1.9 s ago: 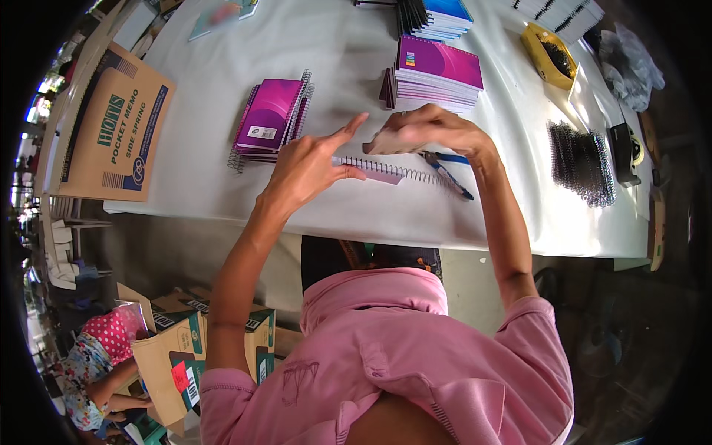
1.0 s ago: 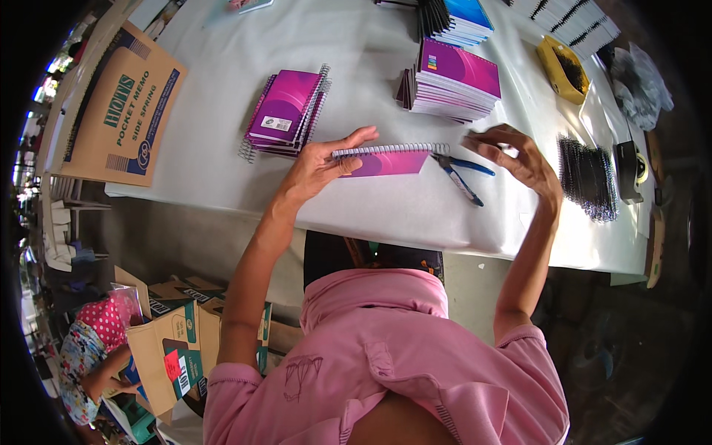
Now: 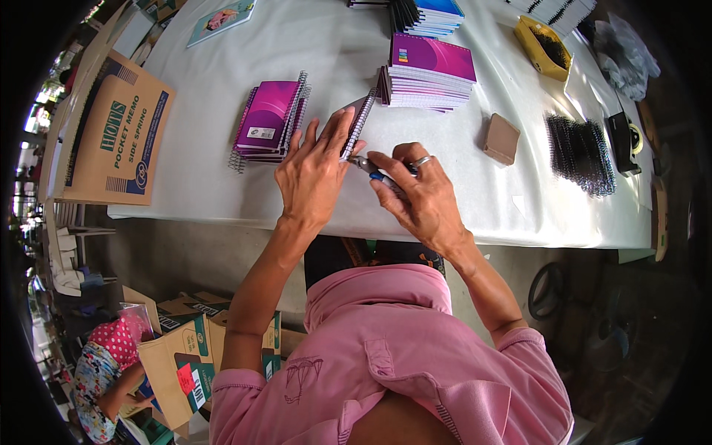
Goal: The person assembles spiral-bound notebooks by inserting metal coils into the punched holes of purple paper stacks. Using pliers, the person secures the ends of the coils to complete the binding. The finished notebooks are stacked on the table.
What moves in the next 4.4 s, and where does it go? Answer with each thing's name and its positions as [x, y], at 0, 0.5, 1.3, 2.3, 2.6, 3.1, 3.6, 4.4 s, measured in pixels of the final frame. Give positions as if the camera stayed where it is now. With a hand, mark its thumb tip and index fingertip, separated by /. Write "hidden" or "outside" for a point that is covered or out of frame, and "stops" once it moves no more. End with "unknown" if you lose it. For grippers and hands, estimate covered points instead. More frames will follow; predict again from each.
blue-handled pliers: [377, 171] [417, 146] [429, 144] stops
purple notebook: [353, 125] [339, 123] [269, 124] [265, 114] stops
purple notebook: [433, 58] [433, 58] [433, 58] [363, 162] [382, 159] [373, 172] [378, 170] [361, 171]
metal spiral coil: [359, 123] [345, 122] [301, 109] [292, 109] stops
metal spiral coil: hidden hidden hidden hidden hidden hidden [420, 152] [406, 172]
left hand: [351, 149]/[350, 108] [340, 145]/[338, 103] [264, 108]/[252, 87] [354, 162]/[310, 111] [378, 165]/[371, 105] [371, 169]/[389, 131] [379, 166]/[396, 130] [396, 182]/[405, 146]
right hand: [376, 187]/[373, 159] [409, 155]/[411, 123] [303, 142]/[301, 121] [382, 162]/[391, 155] [377, 174]/[382, 156] [549, 123]/[552, 123] [425, 159]/[417, 148] [412, 181]/[412, 166]

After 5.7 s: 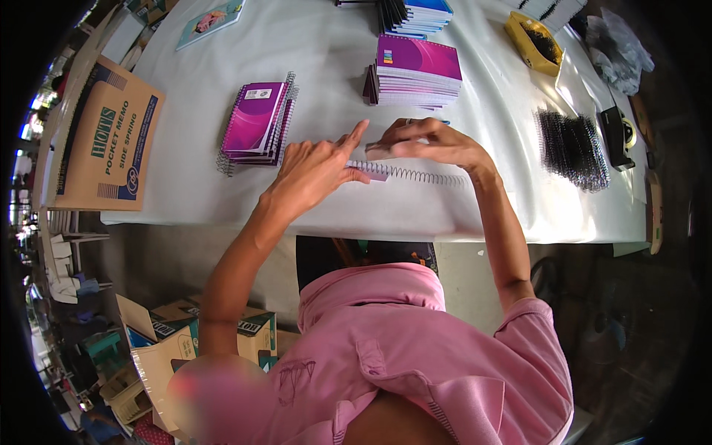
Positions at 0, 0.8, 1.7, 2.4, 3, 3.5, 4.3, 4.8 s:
blue-handled pliers: [441, 122] [441, 122] [441, 122] [441, 122] [370, 178] [426, 145] [453, 153] [453, 153]
brown block: [387, 150] [366, 137] [341, 143] [496, 148] stops
purple notebook: [350, 171] [353, 163] [354, 162] [335, 130] [354, 129] [260, 99] [254, 115] [254, 115]
purple notebook: [418, 57] [418, 57] [418, 57] [418, 57] [418, 57] [418, 57] [436, 59] [450, 52]
metal spiral coil: [405, 174] [376, 154] [362, 158] [338, 115] [365, 130] [280, 94] [280, 110] [280, 110]
left hand: [360, 183]/[363, 119] [346, 166]/[326, 97] [341, 164]/[302, 102] [333, 146]/[327, 112] [347, 165]/[347, 119] [278, 134]/[267, 87] [352, 117]/[330, 62] [363, 109]/[326, 55]
right hand: [409, 148]/[389, 146] [378, 134]/[371, 135] [347, 139]/[348, 140] [433, 151]/[437, 122] [370, 188]/[372, 162] [430, 146]/[437, 132] [460, 58]/[473, 74] [478, 52]/[482, 57]

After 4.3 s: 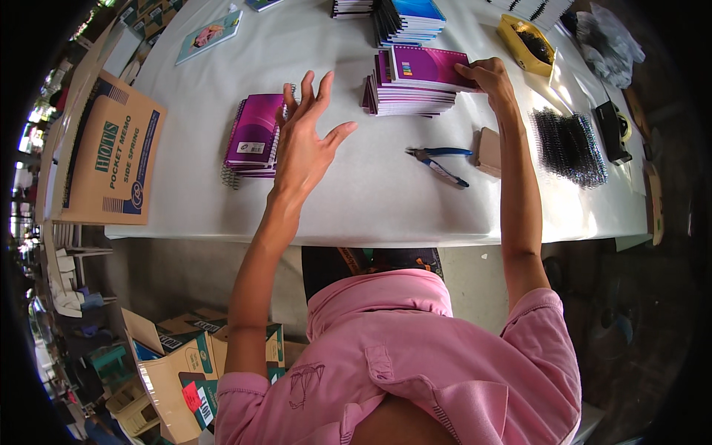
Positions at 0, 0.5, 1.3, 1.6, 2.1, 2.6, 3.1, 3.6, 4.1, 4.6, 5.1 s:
purple notebook: [432, 67] [446, 60] [367, 147] [360, 160] [360, 164] [354, 163] [343, 123] [357, 171] [376, 174] [373, 183] [375, 182]
purple cover sheet: hidden hidden hidden hidden hidden [381, 162] [435, 61] stops
left hand: [353, 128]/[330, 76] [364, 120]/[326, 68] [360, 141]/[356, 152] [360, 154]/[363, 157] [369, 163]/[368, 155] [359, 157]/[362, 161] [330, 149]/[337, 99] [341, 179]/[290, 128] [381, 176]/[391, 136] [376, 183]/[393, 143] [380, 179]/[387, 143]
right hand: [455, 64]/[469, 80] [472, 57]/[476, 62] [390, 136]/[396, 137] [354, 178]/[377, 143] [366, 180]/[369, 144] [383, 177]/[376, 143] [445, 92]/[435, 110] [380, 173]/[381, 161] [395, 174]/[401, 149] [540, 116]/[543, 110] [413, 173]/[405, 162]

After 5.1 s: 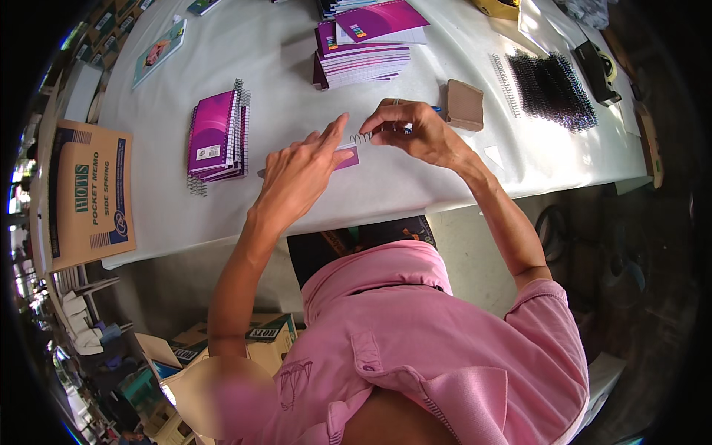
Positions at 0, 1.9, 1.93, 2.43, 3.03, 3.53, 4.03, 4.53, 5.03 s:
blue-handled pliers: [412, 125] [412, 125] [412, 125] [412, 125] [412, 125] [412, 125] [412, 125] [336, 171] [357, 137]
brown block: [464, 105] [351, 146] [348, 144] [328, 149] [308, 144] [290, 157] [466, 79] [462, 88] [462, 88]
purple notebook: [335, 160] [326, 176] [325, 176] [323, 175] [314, 176] [316, 173] [306, 141] [315, 121] [234, 102]
metal spiral coil: [373, 136] [383, 165] [381, 163] [363, 159] [335, 163] [324, 163] [310, 133] [324, 118] [254, 97]
left hand: [342, 156]/[342, 116] [341, 184]/[331, 118] [340, 183]/[330, 116] [324, 186]/[305, 118] [307, 182]/[272, 120] [304, 180]/[274, 128] [298, 163]/[290, 123] [302, 156]/[300, 108] [237, 137]/[238, 91]
right hand: [374, 142]/[363, 132] [363, 150]/[346, 146] [364, 147]/[346, 146] [348, 138]/[330, 143] [314, 140]/[307, 146] [299, 150]/[301, 147] [424, 115]/[423, 90] [350, 185]/[339, 153] [368, 149]/[362, 136]

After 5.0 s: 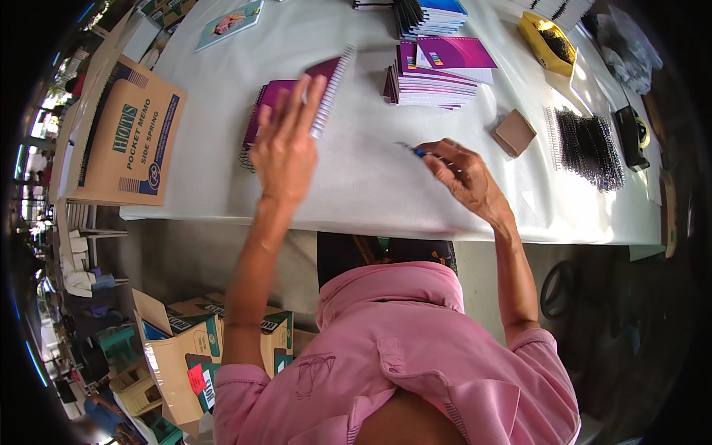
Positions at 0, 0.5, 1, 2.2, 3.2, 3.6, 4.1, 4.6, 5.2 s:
blue-handled pliers: [424, 154] [450, 162] stops
brown block: [514, 132] [514, 132] [514, 132] [514, 132] [514, 132] [514, 132] [514, 132] [512, 133] [417, 152]
purple notebook: [318, 89] [286, 81] [281, 111] [275, 110] stops
purple notebook: [458, 68] [458, 68] [464, 57] [373, 169] [388, 170] [391, 171] [385, 171] stops
metal spiral coil: [332, 91] [252, 82] [309, 107] [301, 108] stops
metal spiral coil: hidden hidden hidden hidden [450, 137] [430, 163] [419, 164] [438, 182] [441, 175]
left hand: [307, 123]/[324, 80] [249, 78]/[251, 58] [274, 103]/[260, 86] [364, 178]/[316, 126] [396, 169]/[404, 135] [401, 170]/[405, 137] [408, 174]/[415, 140] [406, 192]/[416, 151] [389, 186]/[392, 121]
right hand: [427, 168]/[422, 155] [293, 114]/[278, 77] [478, 44]/[497, 42] [380, 175]/[392, 159] [463, 139]/[458, 125] [427, 167]/[426, 166] [431, 171]/[431, 155] [503, 149]/[507, 127] [426, 158]/[405, 151]

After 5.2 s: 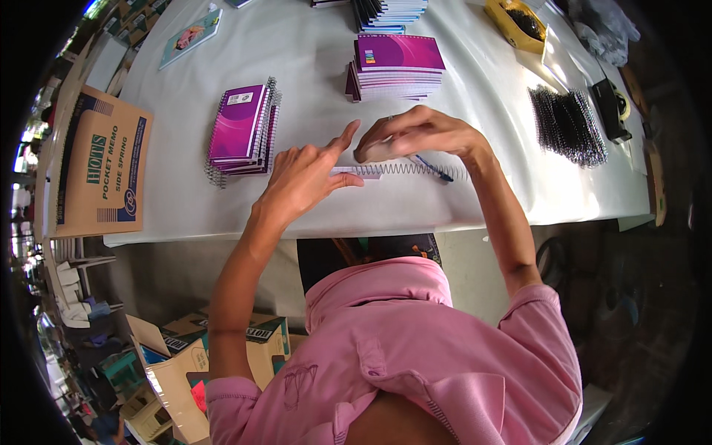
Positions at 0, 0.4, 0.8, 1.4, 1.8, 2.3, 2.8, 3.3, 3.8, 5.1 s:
blue-handled pliers: [431, 166] [431, 166] [431, 166] [431, 166] [431, 166] [421, 146] [363, 184] [419, 156] stops
brown block: [380, 149] [369, 150] [356, 143] [343, 135] [377, 116] [461, 116] stops
purple notebook: [347, 174] [345, 170] [345, 167] [341, 163] [342, 159] [336, 136] [339, 127] [234, 120] stops
purple notebook: [399, 52] [399, 52] [399, 52] [399, 52] [399, 52] [399, 52] [399, 52] [399, 52] [420, 46] [361, 162]
metal spiral coil: [409, 170] [395, 165] [379, 160] [349, 154] [346, 146] [337, 125] [346, 126] [253, 112] [263, 111] [263, 111]
left hand: [359, 186]/[356, 119] [352, 181]/[345, 114] [344, 175]/[336, 111] [333, 167]/[304, 99] [324, 164]/[316, 121] [331, 146]/[319, 118] [345, 151]/[334, 111] [258, 161]/[245, 115] [298, 131]/[277, 79] [376, 163]/[380, 122]
right hand: [391, 154]/[371, 148] [382, 149]/[364, 144] [368, 137]/[354, 138] [349, 129]/[339, 134] [384, 121]/[372, 114] [413, 162]/[413, 138] [364, 182]/[356, 179] [413, 129]/[417, 114] [440, 43]/[448, 50] [538, 98]/[541, 96]

